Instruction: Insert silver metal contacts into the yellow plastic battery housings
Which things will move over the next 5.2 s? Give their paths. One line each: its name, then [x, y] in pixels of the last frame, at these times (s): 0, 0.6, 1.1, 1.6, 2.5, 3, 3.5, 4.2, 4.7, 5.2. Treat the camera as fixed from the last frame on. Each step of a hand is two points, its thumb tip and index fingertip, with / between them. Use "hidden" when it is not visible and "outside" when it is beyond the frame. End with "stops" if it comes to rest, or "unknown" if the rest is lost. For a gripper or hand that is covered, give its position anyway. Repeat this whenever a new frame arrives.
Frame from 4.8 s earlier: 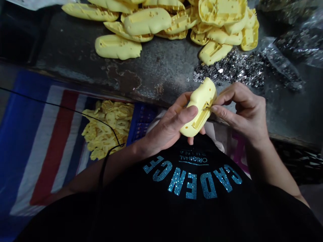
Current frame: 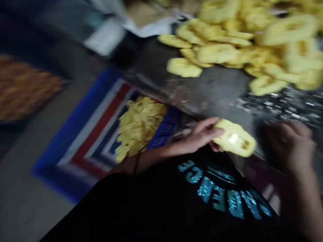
yellow plastic battery housing: [234, 138] [252, 124] [263, 128] [254, 133] [247, 130] [248, 131] [256, 148] [282, 162] [247, 137] [247, 139]
small silver metal contact: hidden [261, 121] [264, 133] [265, 134] [258, 134] [260, 132] hidden hidden hidden hidden
left hand: [229, 133]/[225, 128] [225, 118]/[224, 115] [241, 126]/[232, 124] [235, 132]/[231, 128] stops

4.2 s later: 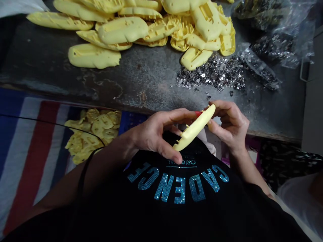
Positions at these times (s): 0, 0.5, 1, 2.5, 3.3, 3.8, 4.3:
yellow plastic battery housing: [195, 128] [174, 115] [169, 122] [176, 111] [176, 121] [176, 123] hidden
left hand: [176, 171]/[202, 117] [173, 104]/[171, 111] [173, 157]/[158, 100] [171, 129]/[166, 94] [179, 149]/[170, 103] [185, 155]/[166, 107] unknown
right hand: [204, 122]/[209, 105] [188, 118]/[191, 98] [187, 116]/[188, 117] [208, 101]/[205, 101] [194, 122]/[190, 121] [194, 125]/[189, 126] [196, 124]/[194, 115]

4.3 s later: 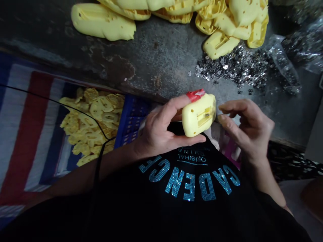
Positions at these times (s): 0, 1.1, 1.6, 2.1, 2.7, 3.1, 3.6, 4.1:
yellow plastic battery housing: hidden [210, 118] [168, 105] [147, 92] [160, 96] [173, 106] [177, 109] [177, 108]
small silver metal contact: hidden hidden hidden [159, 87] [171, 94] [182, 102] hidden hidden
small silver metal contact: hidden hidden hidden hidden [191, 111] [192, 104] [188, 102] [188, 104]
right hand: [216, 120]/[217, 110] [212, 119]/[225, 97] [193, 89]/[189, 75] [196, 111]/[186, 104] [193, 113]/[194, 111] [194, 111]/[192, 108] [185, 109]/[194, 101] [187, 105]/[196, 103]

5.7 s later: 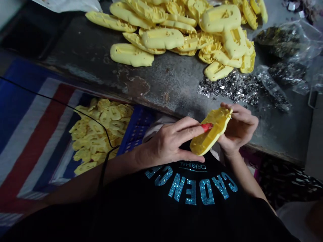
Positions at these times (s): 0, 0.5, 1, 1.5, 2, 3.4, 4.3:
yellow plastic battery housing: [218, 71] [217, 71] [223, 62] [225, 61] [227, 61] [206, 118] [198, 122]
small silver metal contact: hidden hidden hidden hidden hidden [236, 118] [217, 119]
right hand: [213, 133]/[229, 118] [222, 81]/[218, 77] [223, 71]/[222, 69] [229, 71]/[230, 66] [228, 65]/[234, 58] [238, 120]/[237, 121] [219, 126]/[217, 125]

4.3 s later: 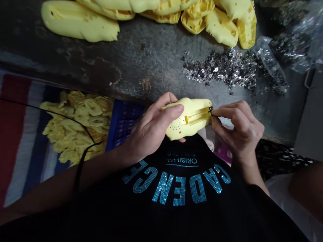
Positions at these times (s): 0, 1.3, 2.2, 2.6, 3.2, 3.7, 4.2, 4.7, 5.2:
yellow plastic battery housing: [188, 118] [188, 115] [192, 117] [191, 116] [191, 119] [193, 120] [192, 118] [199, 121] [216, 149]
left hand: [184, 107]/[178, 113] [185, 102]/[179, 110] [189, 114]/[183, 114] [187, 111]/[182, 111] [188, 113]/[181, 114] [189, 113]/[184, 114] [187, 110]/[183, 113] [206, 138]/[195, 126] [204, 191]/[231, 125]
right hand: [213, 117]/[211, 118] [216, 117]/[209, 111] [214, 107]/[216, 114] [215, 107]/[213, 111] [213, 116]/[214, 120] [215, 114]/[216, 119] [218, 115]/[218, 113] [206, 120]/[211, 107] [225, 142]/[237, 122]

